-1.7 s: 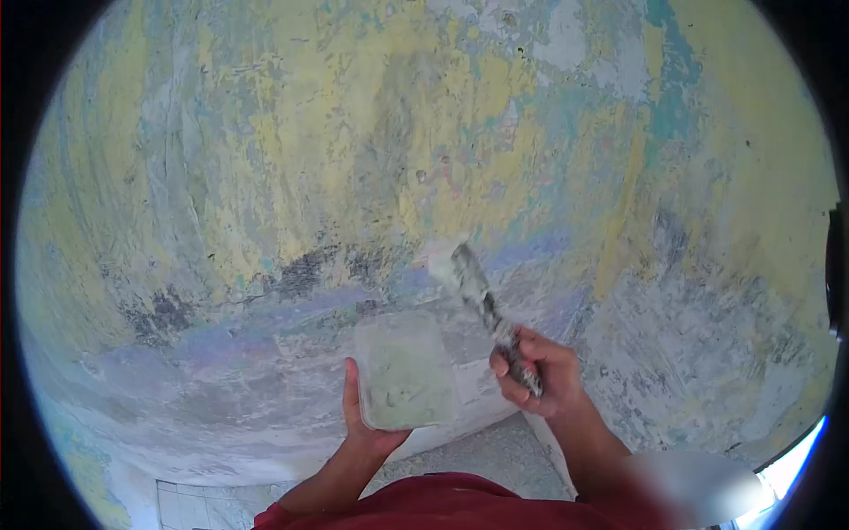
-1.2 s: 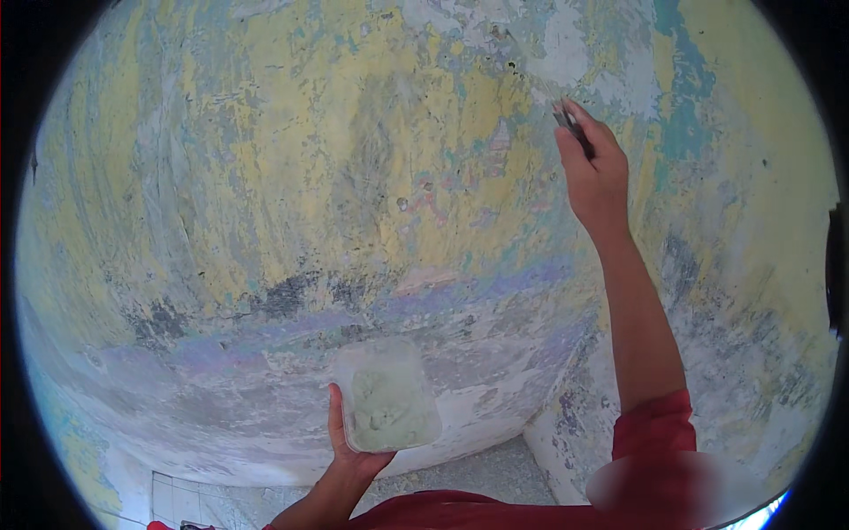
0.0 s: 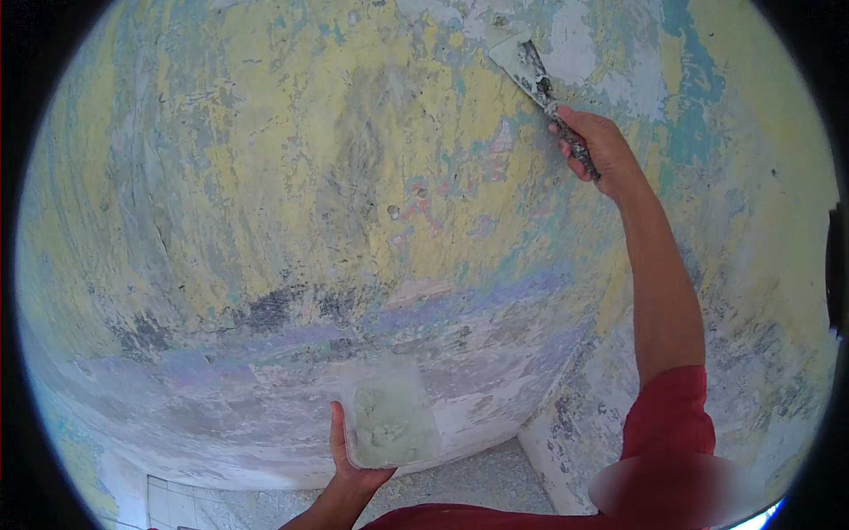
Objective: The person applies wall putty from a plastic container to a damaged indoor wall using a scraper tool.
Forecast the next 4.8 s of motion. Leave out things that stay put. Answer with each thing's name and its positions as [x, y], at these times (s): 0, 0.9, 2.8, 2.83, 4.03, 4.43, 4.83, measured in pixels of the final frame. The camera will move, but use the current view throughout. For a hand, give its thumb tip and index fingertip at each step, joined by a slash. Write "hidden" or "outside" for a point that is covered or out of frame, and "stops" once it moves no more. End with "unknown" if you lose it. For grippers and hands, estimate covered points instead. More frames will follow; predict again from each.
clear plastic putty container: [390, 413] [391, 415] [403, 412] [405, 411] [474, 364] [477, 365] [461, 363]
metal putty scraper: [548, 101] [530, 139] [441, 443] [446, 442] [560, 277] [566, 72] [554, 106]
left hand: [324, 405]/[385, 389] [324, 404]/[387, 388] [344, 397]/[400, 386] [347, 397]/[403, 385] [398, 353]/[467, 329] [402, 353]/[469, 332] [391, 351]/[454, 336]
right hand: [563, 108]/[557, 132] [536, 177]/[541, 143] [472, 462]/[468, 440] [478, 463]/[473, 440] [616, 301]/[580, 295] [584, 101]/[581, 65] [575, 140]/[564, 106]

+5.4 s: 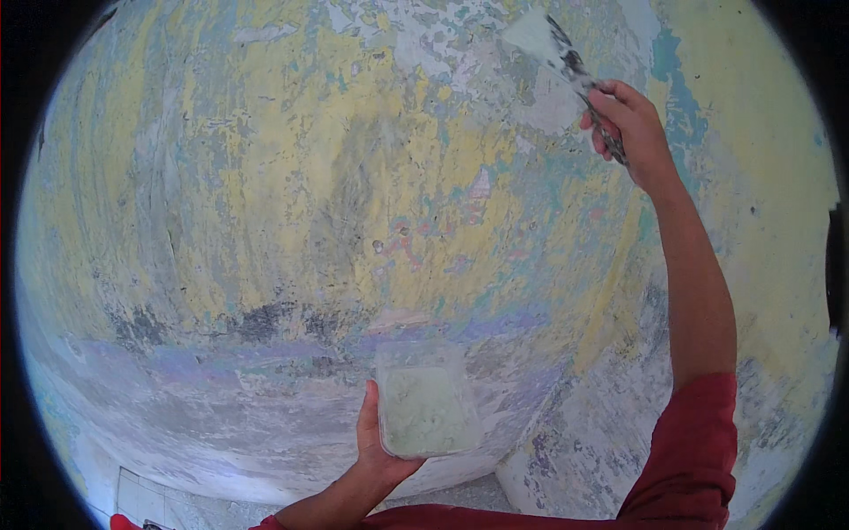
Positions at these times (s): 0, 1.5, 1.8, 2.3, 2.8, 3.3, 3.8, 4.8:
clear plastic putty container: [426, 399] [422, 401] [430, 401] [419, 405] [421, 402] [413, 407] [415, 407] [400, 408]
metal putty scraper: [577, 77] [573, 122] [631, 151] [572, 58] [604, 62] [587, 111] [583, 69] [541, 9]
left hand: [365, 381]/[426, 374] [367, 384]/[421, 379] [373, 382]/[429, 378] [366, 385]/[420, 380] [363, 384]/[419, 378] [354, 387]/[412, 381] [356, 389]/[413, 381] [340, 393]/[398, 384]
right hand: [592, 97]/[583, 86] [597, 159]/[577, 120] [639, 186]/[638, 154] [591, 103]/[586, 65] [631, 104]/[612, 63] [629, 146]/[599, 115] [611, 108]/[591, 69] [583, 51]/[557, 17]

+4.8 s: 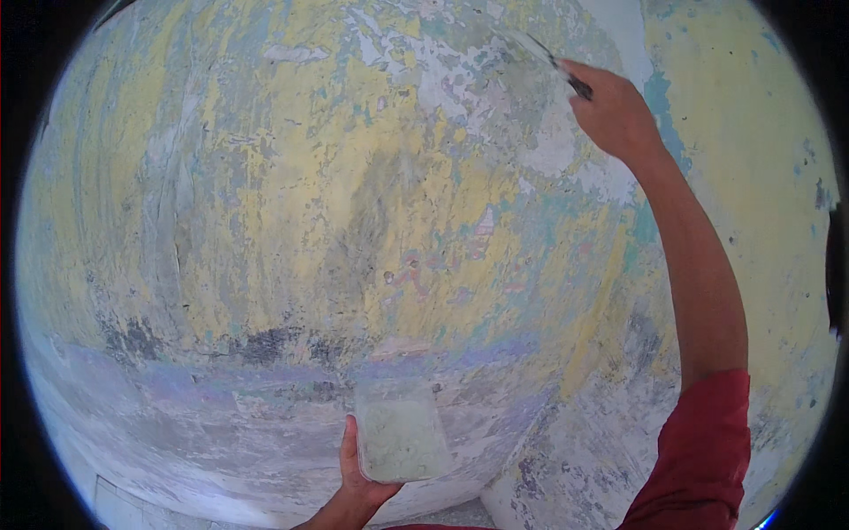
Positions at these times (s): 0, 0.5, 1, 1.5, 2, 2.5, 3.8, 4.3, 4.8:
metal putty scraper: [549, 58] [552, 92] [529, 54] [547, 170] [533, 172] [514, 145] [495, 334] [557, 269] [548, 273]
right hand: [584, 101]/[563, 66] [577, 124]/[556, 88] [566, 86]/[544, 63] [586, 200]/[561, 169] [555, 215]/[541, 178] [542, 180]/[538, 160] [498, 378]/[501, 338] [542, 304]/[553, 275] [545, 304]/[551, 276]

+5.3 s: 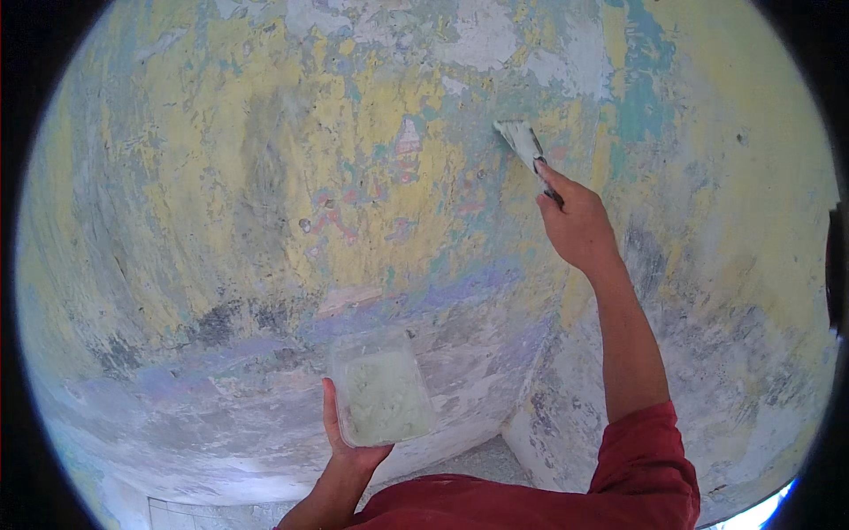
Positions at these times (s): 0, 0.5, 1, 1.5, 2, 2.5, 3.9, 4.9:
clear plastic putty container: [381, 388] [373, 391] [367, 396] [332, 403] [278, 421] [252, 439] [137, 447] [106, 444]
metal putty scraper: [533, 159] [515, 179] [524, 152] [455, 326] [362, 376] [328, 398] [78, 261] hidden
left hand: [315, 382]/[377, 364] [306, 383]/[368, 365] [299, 388]/[363, 369] [270, 401]/[326, 377] [227, 416]/[275, 394] [201, 442]/[252, 417] [113, 446]/[136, 426] [89, 436]/[104, 424]
right hand: [543, 194]/[543, 161] [522, 213]/[521, 175] [531, 192]/[530, 160] [453, 354]/[455, 320] [366, 401]/[357, 384] [334, 423]/[333, 421] [87, 308]/[86, 263] unknown

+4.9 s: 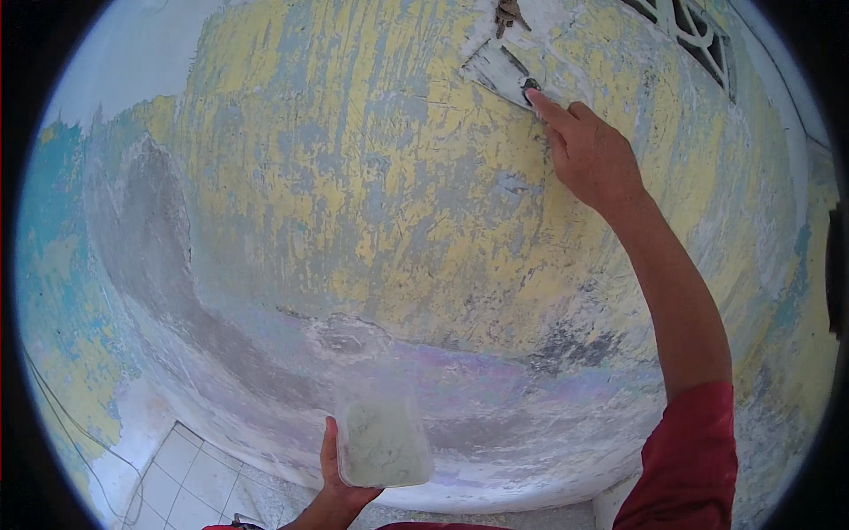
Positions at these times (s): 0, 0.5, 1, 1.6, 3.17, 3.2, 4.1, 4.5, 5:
clear plastic putty container: [382, 439] [388, 432] [392, 424] [424, 427] [397, 426] [397, 428] [413, 432] [415, 429] [420, 443]
metal putty scraper: [523, 87] [517, 79] [577, 85] [587, 259] [454, 441] [454, 443] [427, 414] [447, 438] [449, 419]
left hand: [324, 417]/[380, 407] [325, 418]/[381, 404] [328, 414]/[382, 400] [353, 413]/[415, 396] [343, 408]/[392, 400] [343, 409]/[391, 401] [358, 408]/[407, 401] [363, 410]/[410, 404] [375, 414]/[422, 411]
right hand: [557, 129]/[541, 99] [567, 117]/[547, 88] [604, 129]/[591, 101] [624, 301]/[615, 258] [491, 459]/[479, 432] [488, 462]/[478, 436] [465, 444]/[455, 413] [485, 464]/[475, 432] [502, 433]/[475, 413]

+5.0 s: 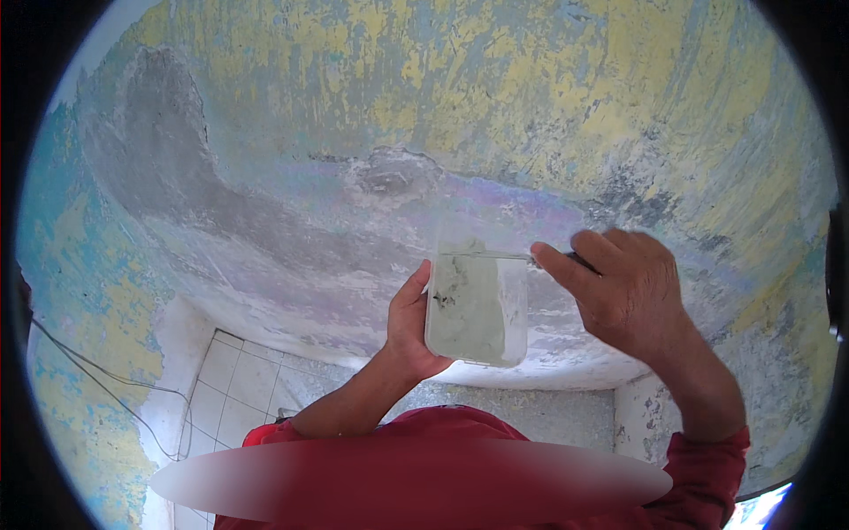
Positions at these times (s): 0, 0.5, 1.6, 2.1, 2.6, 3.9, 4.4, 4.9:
clear plastic putty container: [476, 294] [476, 320] [485, 311] [475, 306] [482, 303] [473, 277] [491, 240] [449, 203]
metal putty scraper: [517, 257] [489, 262] [509, 255] [480, 321] [508, 276] [510, 287] [560, 238] [537, 178]
left hand: [425, 261]/[478, 256] [436, 276]/[491, 273] [442, 272]/[498, 269] [430, 270]/[482, 266] [432, 267]/[490, 265] [411, 252]/[462, 240] [427, 210]/[485, 194] [376, 179]/[440, 154]
right hand: [574, 278]/[547, 250] [540, 258]/[537, 253] [559, 264]/[548, 249] [532, 321]/[543, 323] [563, 279]/[545, 261] [585, 295]/[556, 274] [601, 271]/[594, 223] [569, 223]/[546, 175]

